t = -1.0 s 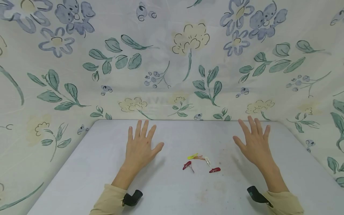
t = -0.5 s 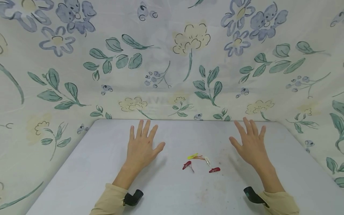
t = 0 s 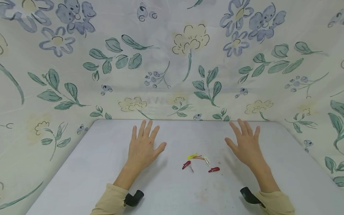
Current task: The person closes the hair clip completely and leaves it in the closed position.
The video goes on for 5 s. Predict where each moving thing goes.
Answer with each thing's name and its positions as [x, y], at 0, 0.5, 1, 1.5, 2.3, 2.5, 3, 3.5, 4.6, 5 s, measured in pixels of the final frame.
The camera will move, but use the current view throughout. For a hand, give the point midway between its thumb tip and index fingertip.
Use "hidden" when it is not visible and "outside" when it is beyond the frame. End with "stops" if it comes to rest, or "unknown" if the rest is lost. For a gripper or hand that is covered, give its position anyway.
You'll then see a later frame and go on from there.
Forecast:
left hand: [153, 134] [155, 135] [158, 136] [161, 136] [169, 138] [170, 140] [174, 142] [177, 143] [181, 152] [181, 155]
right hand: [218, 131] [215, 132] [212, 134] [208, 136] [200, 139] [197, 141] [192, 144] [189, 147] [186, 152] [186, 154]

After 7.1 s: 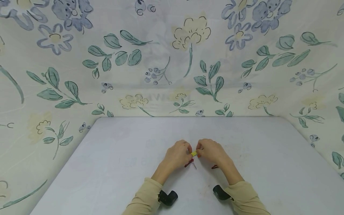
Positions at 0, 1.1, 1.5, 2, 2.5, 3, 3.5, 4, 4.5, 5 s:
yellow hair clip: [194, 153] [190, 147] [188, 146] [190, 146] [191, 148] [191, 151] stops
left hand: [182, 154] [175, 146] [174, 144] [176, 144] [178, 148] [178, 151] stops
right hand: [189, 150] [184, 146] [182, 146] [184, 146] [185, 149] [185, 152] stops

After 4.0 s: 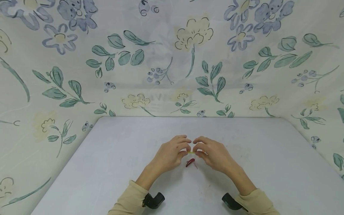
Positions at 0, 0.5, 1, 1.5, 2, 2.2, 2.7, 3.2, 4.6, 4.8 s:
yellow hair clip: [192, 152] [192, 152] [193, 152] [193, 152] [193, 151] [193, 150] [193, 149] [192, 148] [186, 144] [185, 141]
left hand: [178, 152] [180, 152] [181, 153] [180, 152] [181, 149] [180, 148] [181, 148] [180, 148] [174, 144] [174, 141]
right hand: [186, 152] [187, 152] [188, 153] [188, 153] [188, 150] [188, 150] [187, 148] [187, 147] [179, 144] [178, 142]

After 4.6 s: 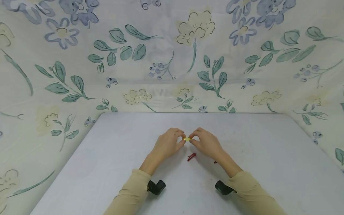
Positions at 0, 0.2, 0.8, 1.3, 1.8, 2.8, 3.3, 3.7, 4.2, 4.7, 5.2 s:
left hand: [176, 139] [175, 137] [176, 137] [175, 139] [174, 140] [174, 141] [174, 142] [174, 142] [176, 140] [184, 141] [193, 145]
right hand: [181, 140] [180, 137] [180, 138] [179, 140] [179, 141] [179, 142] [180, 143] [180, 142] [185, 140] [193, 142] [196, 145]

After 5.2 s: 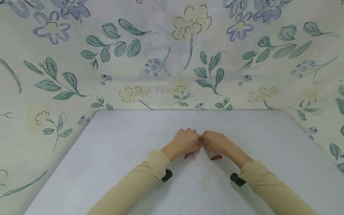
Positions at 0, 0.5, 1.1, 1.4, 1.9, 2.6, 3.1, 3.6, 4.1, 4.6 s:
orange hair clip: [201, 145] [202, 145] [202, 145] [202, 145] [201, 144] [197, 141] [195, 138] [192, 130] [190, 131] [192, 136]
left hand: [189, 143] [190, 145] [190, 144] [189, 144] [188, 144] [185, 141] [182, 137] [178, 130] [177, 132] [179, 136]
right hand: [193, 143] [194, 144] [194, 144] [194, 144] [193, 144] [191, 142] [188, 141] [185, 133] [184, 133] [186, 138]

